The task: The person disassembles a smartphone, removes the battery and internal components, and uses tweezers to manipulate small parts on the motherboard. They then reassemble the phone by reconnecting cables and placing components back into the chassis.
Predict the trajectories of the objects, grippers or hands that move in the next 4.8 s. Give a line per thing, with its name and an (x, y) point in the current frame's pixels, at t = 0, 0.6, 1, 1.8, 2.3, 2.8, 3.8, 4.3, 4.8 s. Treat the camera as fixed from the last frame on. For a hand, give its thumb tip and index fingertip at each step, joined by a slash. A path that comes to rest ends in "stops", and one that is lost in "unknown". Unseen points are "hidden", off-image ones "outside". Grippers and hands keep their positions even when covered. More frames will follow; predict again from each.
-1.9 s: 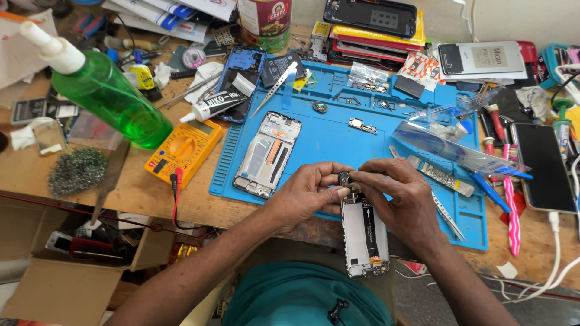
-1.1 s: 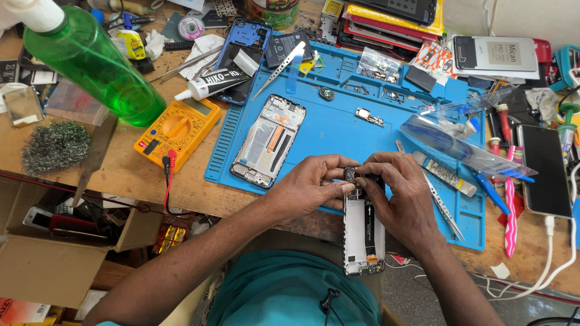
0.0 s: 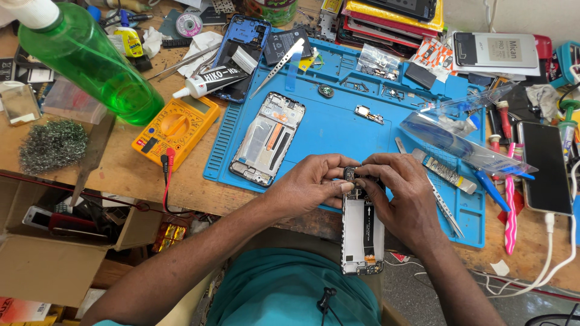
open phone chassis with motherboard: (362, 222) (363, 221) (364, 221) (364, 224) (361, 226) (360, 227) (369, 213) (357, 173) (356, 174)
small phone camera module: hidden (357, 175) (359, 176) hidden hidden hidden hidden hidden (320, 174)
left hand: (352, 184)/(361, 168) (351, 183)/(363, 170) (350, 180)/(364, 169) (353, 180)/(364, 169) (352, 180)/(363, 173) (351, 180)/(363, 174) (349, 168)/(362, 154) (325, 177)/(331, 154) (301, 184)/(310, 168)
right hand: (360, 182)/(363, 171) (372, 178)/(373, 164) (375, 184)/(377, 168) (365, 187)/(368, 176) (363, 188)/(368, 175) (363, 189)/(368, 174) (372, 181)/(380, 160) (348, 201)/(355, 157) (358, 194)/(350, 168)

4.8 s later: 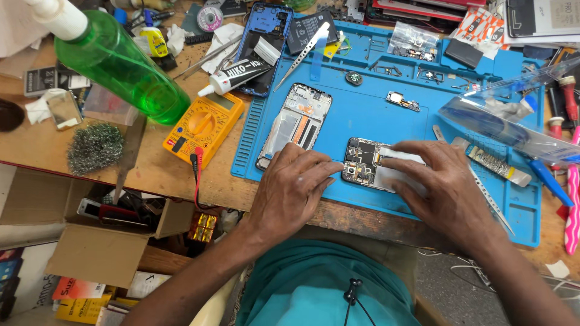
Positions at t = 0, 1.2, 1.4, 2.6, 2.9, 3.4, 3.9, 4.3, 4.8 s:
left hand: (331, 181)/(340, 164) (332, 170)/(343, 165) (336, 170)/(342, 167) (349, 181)/(353, 171) (350, 179)/(352, 170) (350, 179)/(352, 169) (344, 179)/(349, 169) (347, 177)/(346, 169) (340, 175)/(345, 172)
right hand: (394, 188)/(384, 161) (357, 178)/(354, 167) (369, 174)/(364, 163) (407, 201)/(410, 189) (406, 201)/(409, 188) (420, 197)/(426, 184) (416, 221)/(422, 202) (406, 215)/(411, 198) (406, 216)/(413, 196)

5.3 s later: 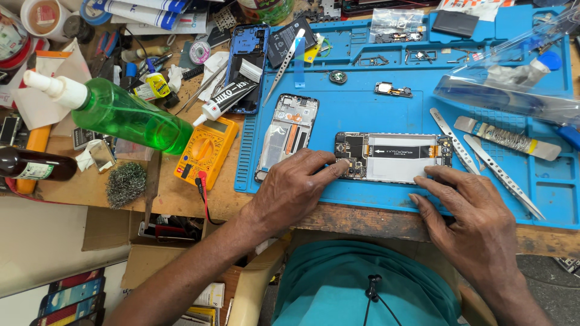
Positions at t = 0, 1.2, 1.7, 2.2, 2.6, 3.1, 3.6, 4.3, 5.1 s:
open phone chassis with motherboard: (393, 158) (397, 149) (396, 147) (393, 147) (385, 146) (397, 150) (394, 157) stops
left hand: (322, 179)/(344, 162) (319, 190)/(329, 165) (320, 187)/(329, 166) (321, 185)/(327, 166) (318, 186)/(327, 168) (320, 169)/(335, 157) (328, 169)/(341, 162) (338, 175)/(345, 164) (340, 173)/(341, 165)
right hand: (416, 204)/(420, 182) (357, 160)/(347, 154) (361, 158)/(350, 155) (355, 158)/(346, 155) (355, 155)/(350, 150) (391, 170)/(386, 156) (415, 197)/(417, 181) (415, 205)/(416, 187) (418, 205)/(420, 187)

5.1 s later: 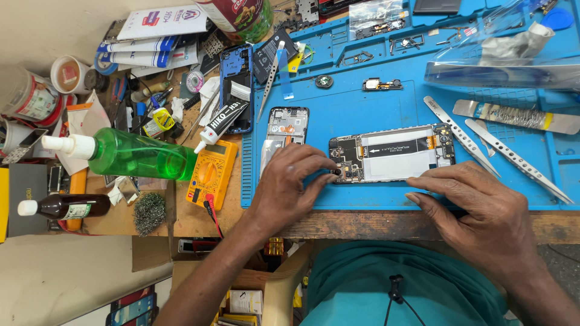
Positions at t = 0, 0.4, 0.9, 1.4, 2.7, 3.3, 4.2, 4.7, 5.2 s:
open phone chassis with motherboard: (391, 154) (410, 144) (410, 144) (410, 144) (410, 144) (410, 144) (393, 151) stops
left hand: (331, 177)/(331, 169) (330, 191)/(328, 175) (317, 192)/(311, 176) (316, 191)/(310, 173) (314, 193)/(307, 175) (314, 193)/(307, 173) (319, 176)/(329, 165) stops
right hand: (417, 202)/(416, 182) (382, 187)/(373, 173) (353, 176)/(348, 166) (354, 173)/(346, 162) (356, 173)/(349, 162) (355, 171)/(345, 161) (420, 188)/(421, 172) (421, 191)/(422, 176) (423, 192)/(424, 176)

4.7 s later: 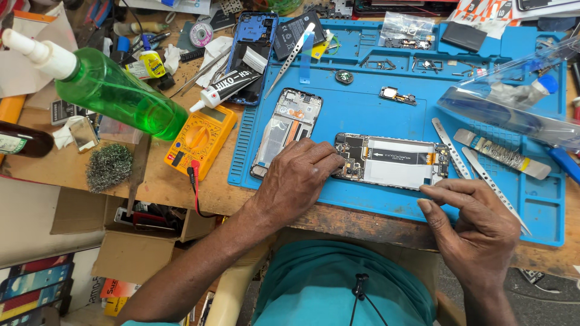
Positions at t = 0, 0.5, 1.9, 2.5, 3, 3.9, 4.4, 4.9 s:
open phone chassis with motherboard: (391, 161) (391, 161) (391, 161) (390, 158) (389, 154) (385, 154) (384, 148) (379, 142)
small phone camera module: hidden hidden hidden (339, 162) (337, 162) (367, 140) hidden hidden
left hand: (327, 170)/(340, 158) (328, 171)/(340, 158) (341, 171)/(342, 160) (336, 174)/(341, 143) (336, 177)/(328, 117) (331, 173)/(333, 127) (330, 178)/(341, 120) (338, 187)/(344, 128)
right hand: (423, 202)/(429, 188) (423, 204)/(429, 189) (422, 205)/(427, 190) (414, 197)/(414, 181) (342, 160)/(332, 132) (366, 145)/(359, 108) (421, 180)/(431, 140) (355, 172)/(347, 147)

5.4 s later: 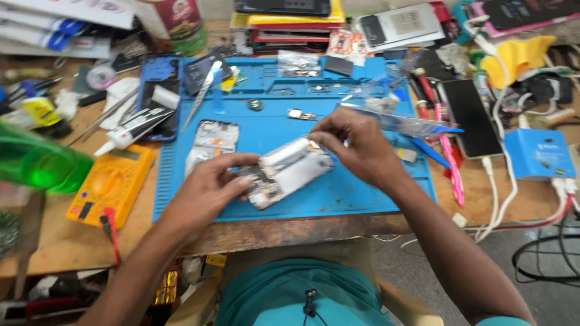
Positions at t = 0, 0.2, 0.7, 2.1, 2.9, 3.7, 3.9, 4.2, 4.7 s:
open phone chassis with motherboard: (286, 172) (263, 160) (268, 169) (276, 166) (295, 172) (293, 187) stops
perforated steel tweezers: (388, 174) (388, 174) (378, 163) hidden (407, 164) stops
left hand: (250, 182)/(258, 161) (231, 186)/(236, 159) (262, 221)/(256, 180) (267, 219)/(264, 178) (294, 233)/(291, 195) (322, 217)/(311, 167) stops
right hand: (313, 139)/(313, 135) (358, 133)/(358, 125) (385, 161)/(385, 152) (375, 160)/(366, 145) (362, 188)/(366, 182) (342, 189)/(340, 180) (334, 177)/(332, 167) stops

